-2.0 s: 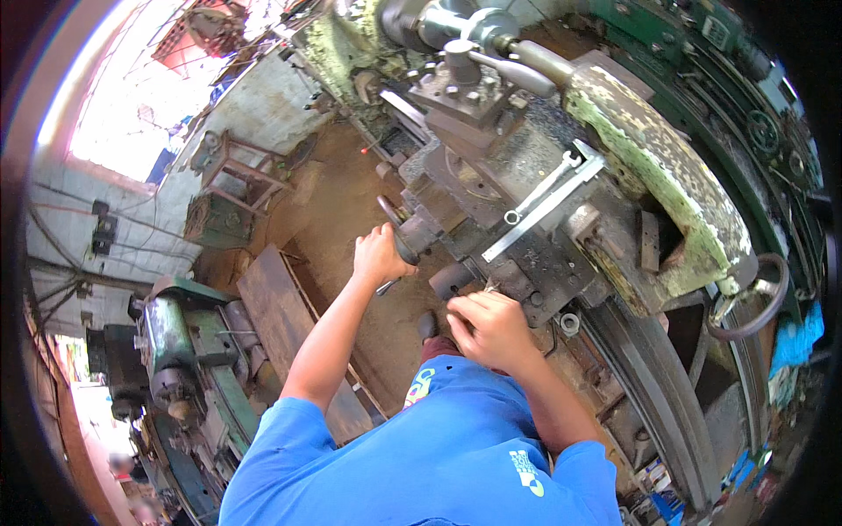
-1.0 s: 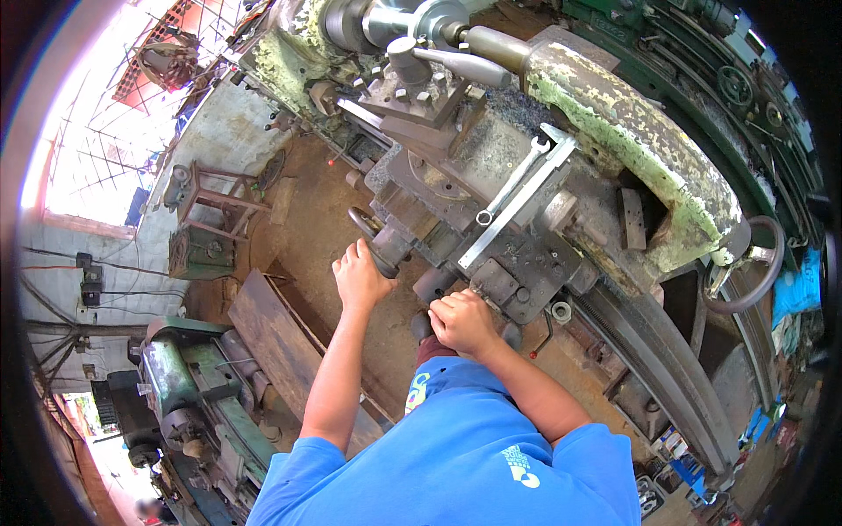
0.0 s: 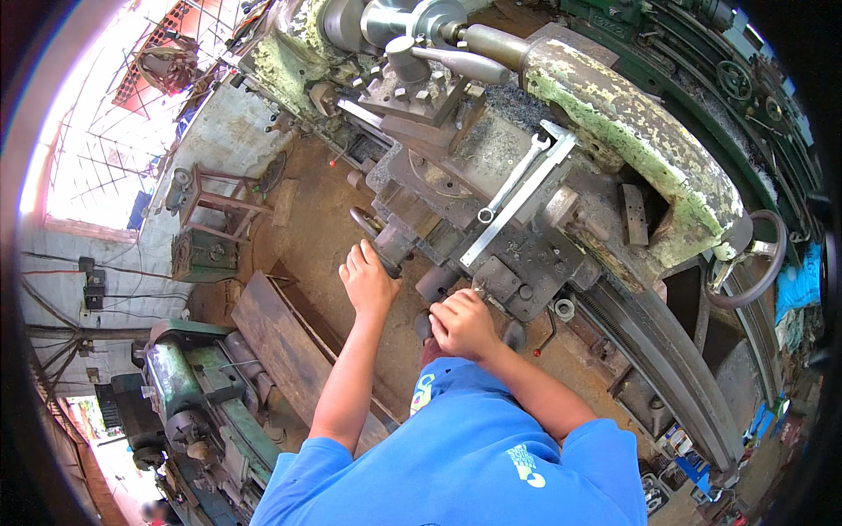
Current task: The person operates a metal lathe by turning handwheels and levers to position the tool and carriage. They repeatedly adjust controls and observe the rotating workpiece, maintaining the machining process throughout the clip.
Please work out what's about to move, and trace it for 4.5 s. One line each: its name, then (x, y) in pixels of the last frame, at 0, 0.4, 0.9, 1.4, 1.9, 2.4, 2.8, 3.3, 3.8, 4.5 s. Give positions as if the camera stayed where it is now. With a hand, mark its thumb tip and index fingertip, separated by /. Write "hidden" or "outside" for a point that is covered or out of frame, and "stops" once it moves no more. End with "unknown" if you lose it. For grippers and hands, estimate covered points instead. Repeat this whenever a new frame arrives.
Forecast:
right hand: (430, 323)/(435, 320) (441, 345)/(446, 325) (459, 337)/(469, 318) (458, 331)/(464, 312) (457, 328)/(463, 315) (457, 330)/(464, 316) (457, 328)/(468, 314) (458, 328)/(464, 310) stops

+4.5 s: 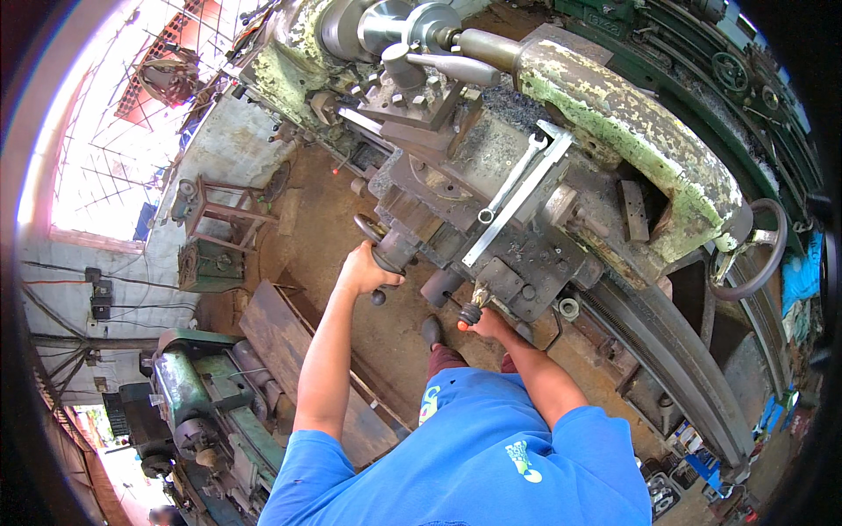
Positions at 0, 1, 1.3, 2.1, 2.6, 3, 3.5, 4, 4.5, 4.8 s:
cross-slide dial with crank handle: (388, 260) (389, 259) (389, 259) (390, 264) (386, 274) stops
left hand: (401, 280)/(372, 249) (403, 280)/(368, 242) (403, 281)/(367, 243) (403, 281)/(367, 246) (400, 291)/(366, 251) stops
right hand: (463, 330)/(469, 312) (465, 327)/(474, 318) (463, 333)/(476, 319) (428, 320)/(437, 315) (433, 321)/(444, 325) (438, 332)/(446, 335) (435, 334)/(447, 339) (434, 331)/(444, 336) (434, 328)/(443, 332) (433, 327)/(442, 329)

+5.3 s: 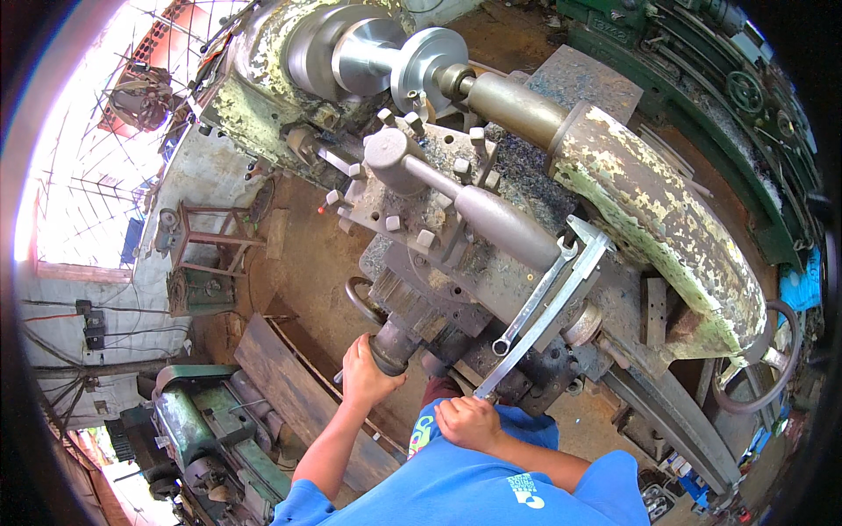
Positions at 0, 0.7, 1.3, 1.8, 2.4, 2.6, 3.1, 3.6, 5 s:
cross-slide dial with crank handle: (388, 356) (388, 353) (390, 349) (406, 354) (410, 356) (408, 359) (407, 362) stops
carriage handwheel: (366, 301) (366, 301) (366, 301) (366, 301) (366, 301) (366, 301) (366, 301) (374, 303) (383, 308)
left hand: (402, 375)/(364, 334) (404, 373)/(364, 330) (381, 365)/(384, 348) (403, 381)/(406, 382) (389, 376)/(392, 380) (402, 393)/(406, 394) (392, 404)/(397, 408) (353, 271)/(363, 284) (381, 281)/(381, 292)
right hand: (435, 410)/(451, 417) (438, 405)/(450, 412) (447, 394)/(457, 399) (464, 389)/(470, 388) (464, 389)/(471, 384) (462, 391)/(469, 384) (462, 392)/(469, 387) (401, 382)/(432, 362) (383, 380)/(407, 378)

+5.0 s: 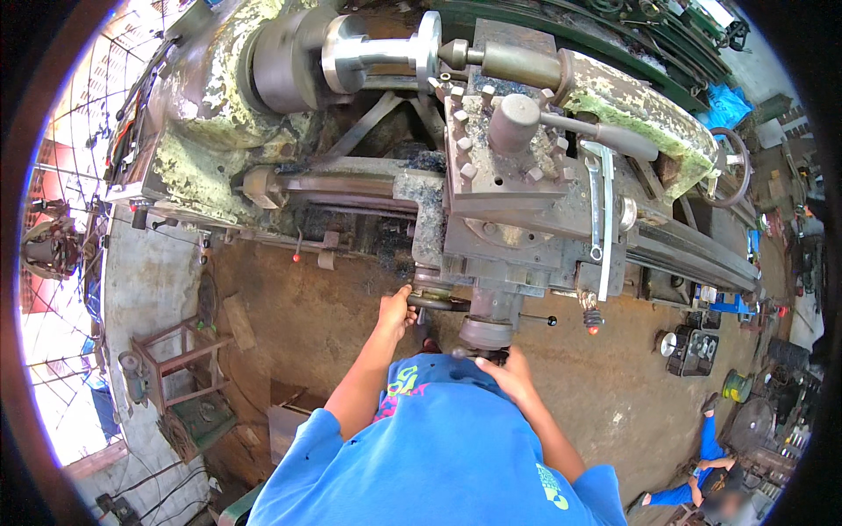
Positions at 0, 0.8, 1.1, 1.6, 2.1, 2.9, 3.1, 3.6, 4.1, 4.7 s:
cross-slide dial with crank handle: (485, 339) (484, 341) (485, 339) (485, 339) (486, 338) (486, 335) (485, 334) (484, 333) (482, 333) (469, 332)
feed lever with black knob: (542, 320) (542, 320) (542, 320) (542, 320) (542, 320) (542, 320) (542, 320) (542, 320) (539, 320) (509, 320)
left hand: (408, 284)/(412, 296) (411, 285)/(415, 306) (409, 285)/(414, 304) (409, 285)/(413, 302) (409, 288)/(412, 301) (414, 288)/(415, 302) (428, 303)/(431, 313) (478, 330)/(486, 315) (488, 335)/(474, 317) (486, 340)/(454, 321)
right hand: (478, 363)/(491, 350) (460, 355)/(447, 363) (495, 373)/(485, 382) (488, 361)/(484, 369) (483, 358)/(499, 332) (476, 338)/(499, 323) (477, 338)/(494, 325) (504, 335)/(489, 321) (541, 319)/(547, 315) (515, 316)/(520, 329)

